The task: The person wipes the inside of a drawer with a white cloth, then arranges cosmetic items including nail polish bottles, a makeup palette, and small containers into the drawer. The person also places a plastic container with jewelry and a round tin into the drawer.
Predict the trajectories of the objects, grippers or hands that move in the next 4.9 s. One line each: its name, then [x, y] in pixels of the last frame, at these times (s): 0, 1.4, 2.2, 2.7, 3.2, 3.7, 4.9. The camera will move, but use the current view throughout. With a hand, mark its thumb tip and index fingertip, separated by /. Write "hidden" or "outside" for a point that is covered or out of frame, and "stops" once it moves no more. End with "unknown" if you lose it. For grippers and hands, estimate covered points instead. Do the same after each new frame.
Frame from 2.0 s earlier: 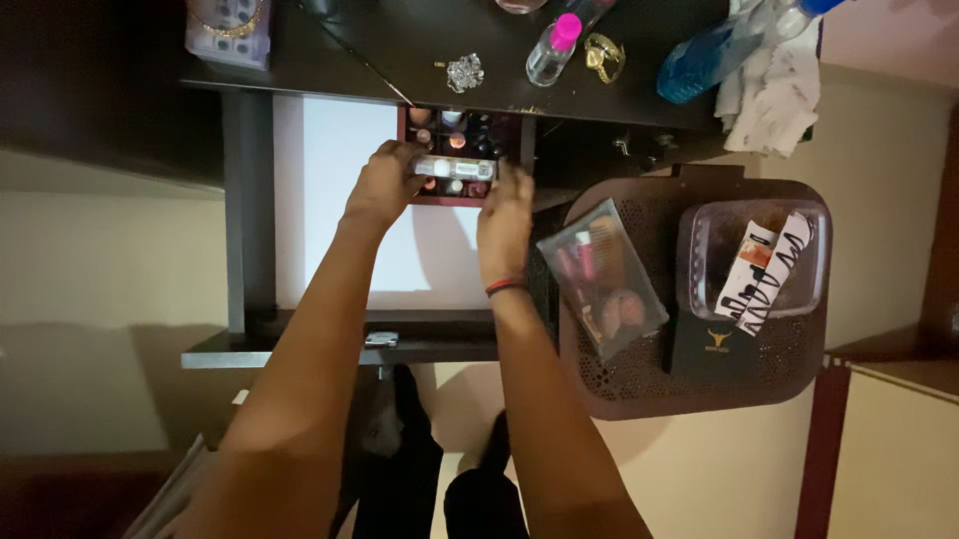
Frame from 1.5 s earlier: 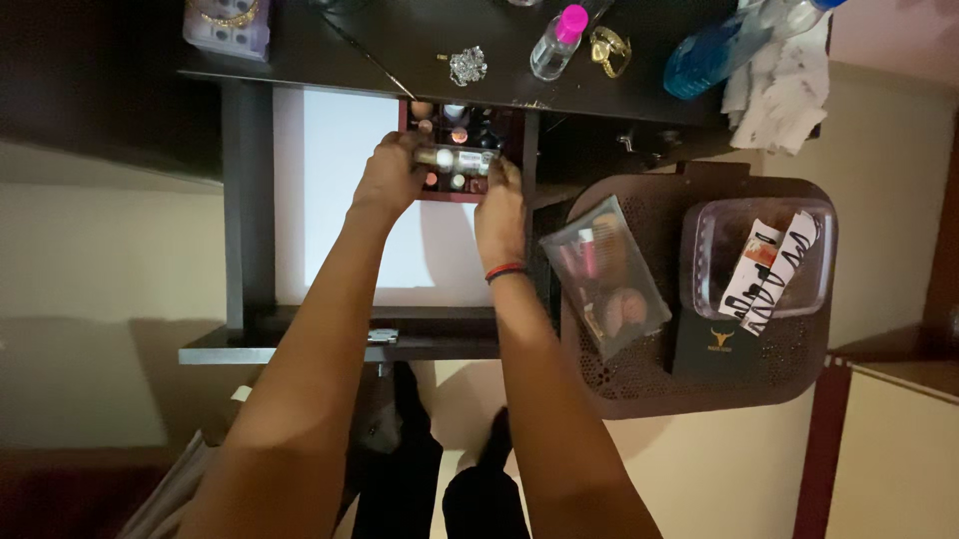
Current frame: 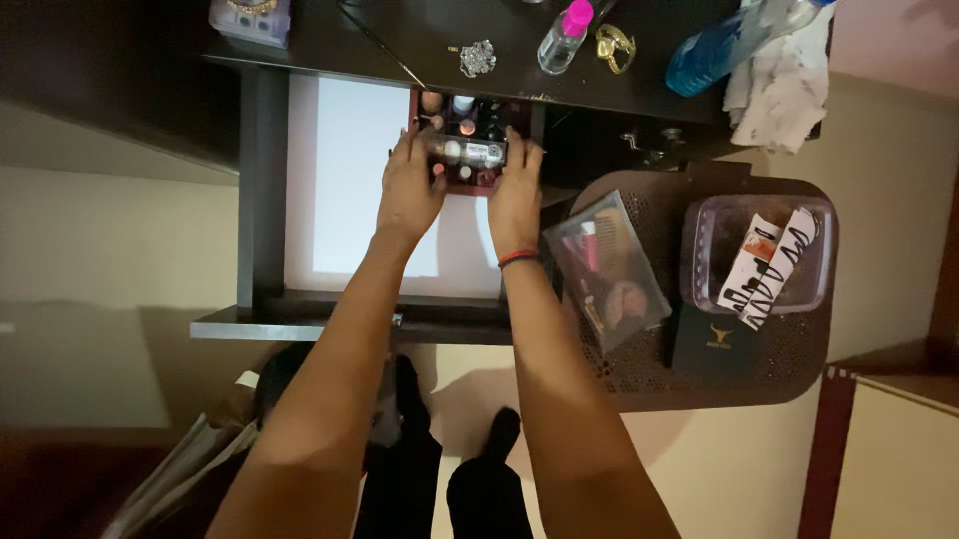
clear purple jewelry box: [761, 255] [761, 255] [761, 255] [761, 255] [761, 255] [761, 255] [707, 245]
bunch of hair clip cards: [769, 268] [723, 267] [757, 274] [744, 266] [827, 293] [831, 376] [706, 340]
single hair clip card: hidden hidden hidden hidden [707, 279] [746, 318] [682, 332]
left hand: [440, 174]/[424, 128] [676, 285]/[663, 271] [692, 288]/[687, 278] [655, 266]/[658, 260] [689, 282]/[681, 262] [720, 331]/[714, 322] [661, 263]/[634, 252]
right hand: [509, 179]/[509, 130] [709, 281]/[735, 273] [719, 275]/[743, 253] [726, 272]/[741, 252] [801, 291]/[806, 277] [806, 379]/[813, 361] [705, 345]/[723, 337]

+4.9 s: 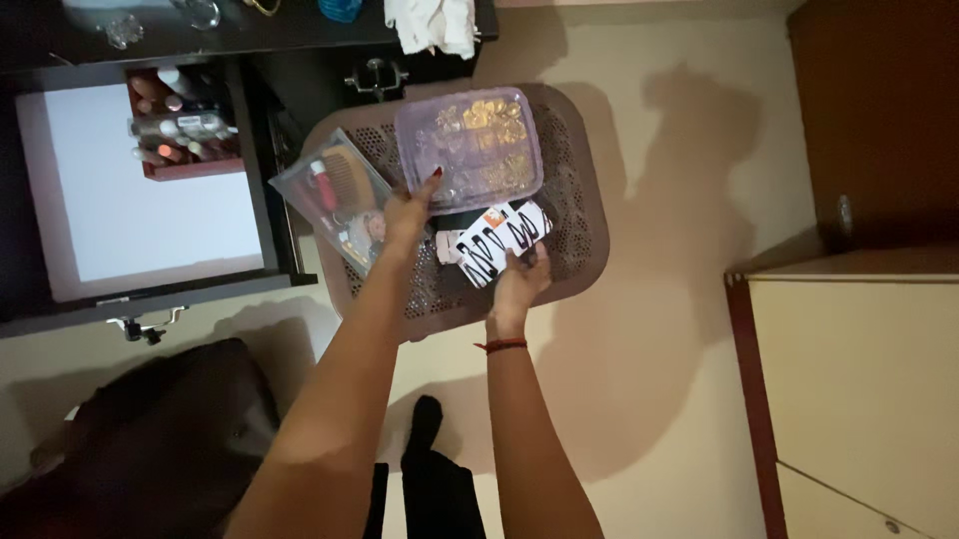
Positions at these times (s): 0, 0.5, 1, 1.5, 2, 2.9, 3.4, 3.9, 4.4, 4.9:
clear purple jewelry box: [469, 148] [426, 151] [263, 134] [143, 117] [79, 117] outside outside [61, 159] [101, 142] [89, 140]
white cloth: [432, 25] [432, 25] outside outside outside [30, 28] [124, 290] [151, 250] [181, 243] [169, 232]
bunch of hair clip cards: [502, 241] [478, 226] stops
left hand: [436, 178]/[428, 180] [389, 177]/[369, 169] [236, 184]/[237, 165] [155, 187]/[138, 162] [65, 186]/[81, 166] [38, 221]/[17, 186] outside [87, 182]/[94, 185] [122, 209]/[151, 221] [124, 206]/[141, 199]
right hand: [510, 248]/[532, 237] [496, 113]/[500, 93] [452, 54]/[456, 25] [335, 51]/outside [11, 198]/outside [98, 121]/[30, 60] [107, 179]/[134, 203] [165, 196]/[164, 209] [183, 197]/[170, 206] [159, 182]/[149, 193]

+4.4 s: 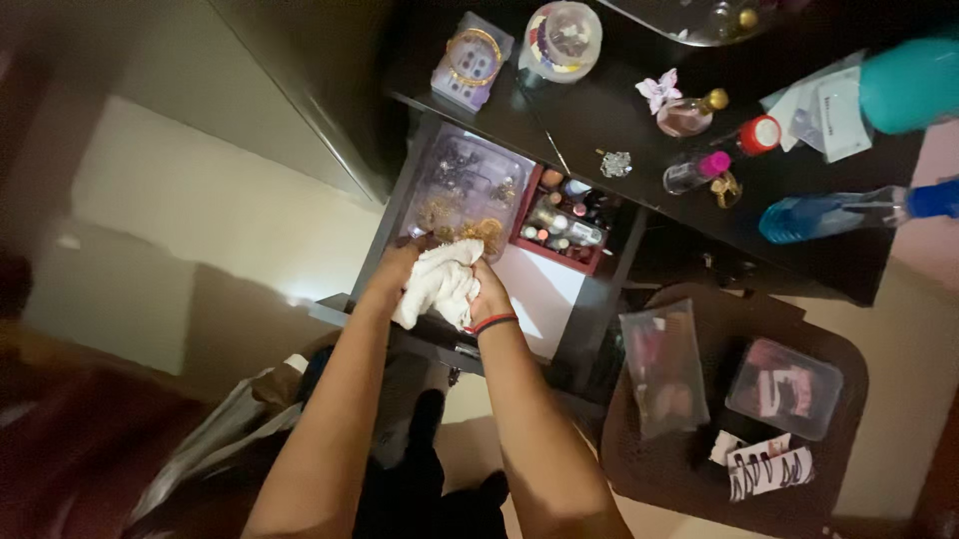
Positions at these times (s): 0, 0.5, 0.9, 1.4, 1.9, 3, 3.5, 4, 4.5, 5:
white cloth: [441, 283] [445, 275] [439, 274] [510, 322] [854, 440] outside stops
clear plastic lid: [784, 389] [784, 389] [784, 389] [784, 389] [784, 389] [784, 389] [758, 403] [796, 421] [904, 370] [793, 394]
left hand: [428, 238]/[425, 246] [430, 236]/[436, 229] [422, 235]/[412, 233] [481, 237]/[499, 252] [648, 371]/[645, 361] [649, 370]/[654, 347] [652, 388]/[663, 350] [675, 394]/[691, 351] [682, 409]/[697, 358] [729, 398]/[717, 362]
right hand: [466, 245]/[451, 245] [466, 230]/[450, 231] [459, 228]/[447, 234] [543, 309]/[531, 303] [878, 475]/[867, 434] [679, 401]/[705, 375] [674, 383]/[694, 365] [728, 387]/[728, 375] outside [769, 456]/[757, 431]

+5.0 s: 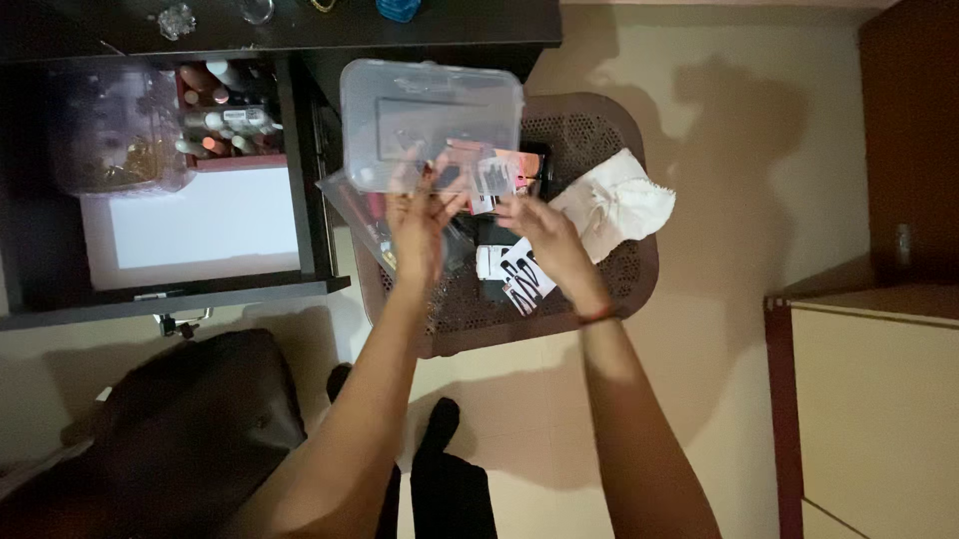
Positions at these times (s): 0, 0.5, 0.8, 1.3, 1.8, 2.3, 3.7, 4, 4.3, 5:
bunch of hair clip cards: [526, 277] [517, 265] [510, 249] [484, 192] [462, 164] [461, 169] [467, 170] [468, 166] [476, 162] [476, 162]
single hair clip card: [491, 262] [491, 262] [491, 262] [491, 262] [491, 262] [491, 262] [491, 262] [491, 262] [491, 262] [475, 193]
clear plastic lid: [432, 127] [384, 155] [359, 159] [352, 154] [335, 148] [341, 149] [363, 150] [366, 149] [363, 151] [349, 152]
left hand: [423, 176]/[413, 151] [384, 198]/[360, 177] [363, 195]/[337, 182] [359, 192]/[327, 177] [340, 185]/[306, 168] [342, 184]/[313, 165] [359, 183]/[330, 166] [360, 185]/[332, 167] [357, 185]/[328, 165] [346, 185]/[311, 166]
right hand: [514, 215]/[505, 199] [527, 284]/[510, 240] [526, 253]/[507, 234] [497, 188]/[482, 159] [465, 174]/[452, 129] [491, 193]/[444, 143] [484, 197]/[463, 160] [486, 190]/[465, 155] [495, 226]/[486, 211] [471, 215]/[473, 172]

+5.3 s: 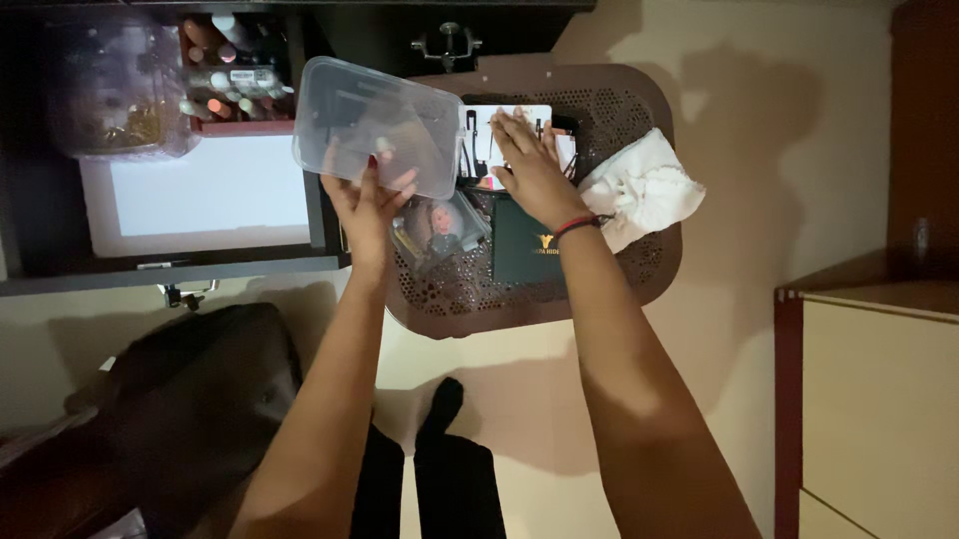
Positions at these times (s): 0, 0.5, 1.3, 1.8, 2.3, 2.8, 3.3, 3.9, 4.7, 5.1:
bunch of hair clip cards: [506, 144] [506, 144] [506, 144] [506, 144] [506, 144] [506, 144] [506, 144] [520, 139] [520, 136] [499, 122]
clear plastic lid: [378, 127] [507, 94] [517, 139] [510, 150] [503, 148] [505, 150] [509, 152] [510, 147] [506, 146] [487, 129]
black plastic container: [515, 150] [515, 150] [515, 150] [515, 150] [515, 150] [515, 150] [513, 150] [516, 145] [516, 142] [497, 126]
left hand: [371, 166]/[336, 144] [419, 148]/[409, 120] [459, 169]/[443, 131] [497, 151]/[459, 107] [489, 158]/[454, 115] [512, 177]/[457, 114] [517, 176]/[458, 110] [460, 114]/[446, 109] [452, 95]/[449, 102] [422, 90]/[421, 122]
right hand: [492, 169]/[493, 114] [568, 118]/[566, 99] [522, 173]/[554, 122] [507, 186]/[543, 124] [506, 154]/[555, 108] [532, 144]/[558, 108] [572, 116]/[568, 120] [575, 105]/[568, 117] [573, 108]/[567, 125] [558, 72]/[561, 75]

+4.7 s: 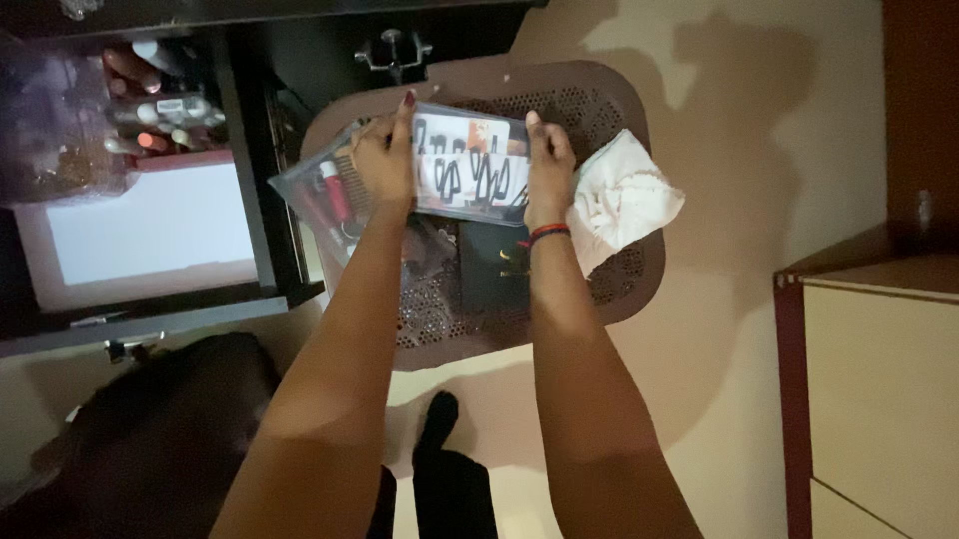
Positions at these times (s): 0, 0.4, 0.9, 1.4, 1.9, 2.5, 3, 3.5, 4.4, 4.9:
bunch of hair clip cards: [469, 162] [443, 150] [453, 141] [424, 184] [442, 219] [409, 229] [254, 213] [101, 214] [196, 242] [187, 244]
clear plastic lid: [466, 163] [443, 149] [458, 137] [427, 178] [451, 213] [430, 220] [306, 197] [191, 195] [251, 236] [248, 239]
black plastic container: [466, 168] [442, 154] [457, 144] [423, 185] [445, 220] [419, 228] [280, 209] [148, 208] [224, 242] [219, 245]
left hand: [403, 115]/[404, 121] [370, 113]/[378, 142] [379, 160]/[409, 148] [381, 136]/[391, 160] [387, 161]/[399, 158] [343, 153]/[376, 161] [168, 204]/[221, 175] [68, 221]/[131, 210] [165, 229]/[167, 227] [183, 218]/[193, 215]
right hand: [531, 122]/[527, 138] [507, 89]/[515, 88] [501, 145]/[485, 136] [464, 174]/[469, 184] [475, 135]/[476, 151] [429, 141]/[443, 125] [390, 159]/[372, 173] [242, 167]/[258, 178] [295, 207]/[308, 198] [273, 196]/[291, 196]

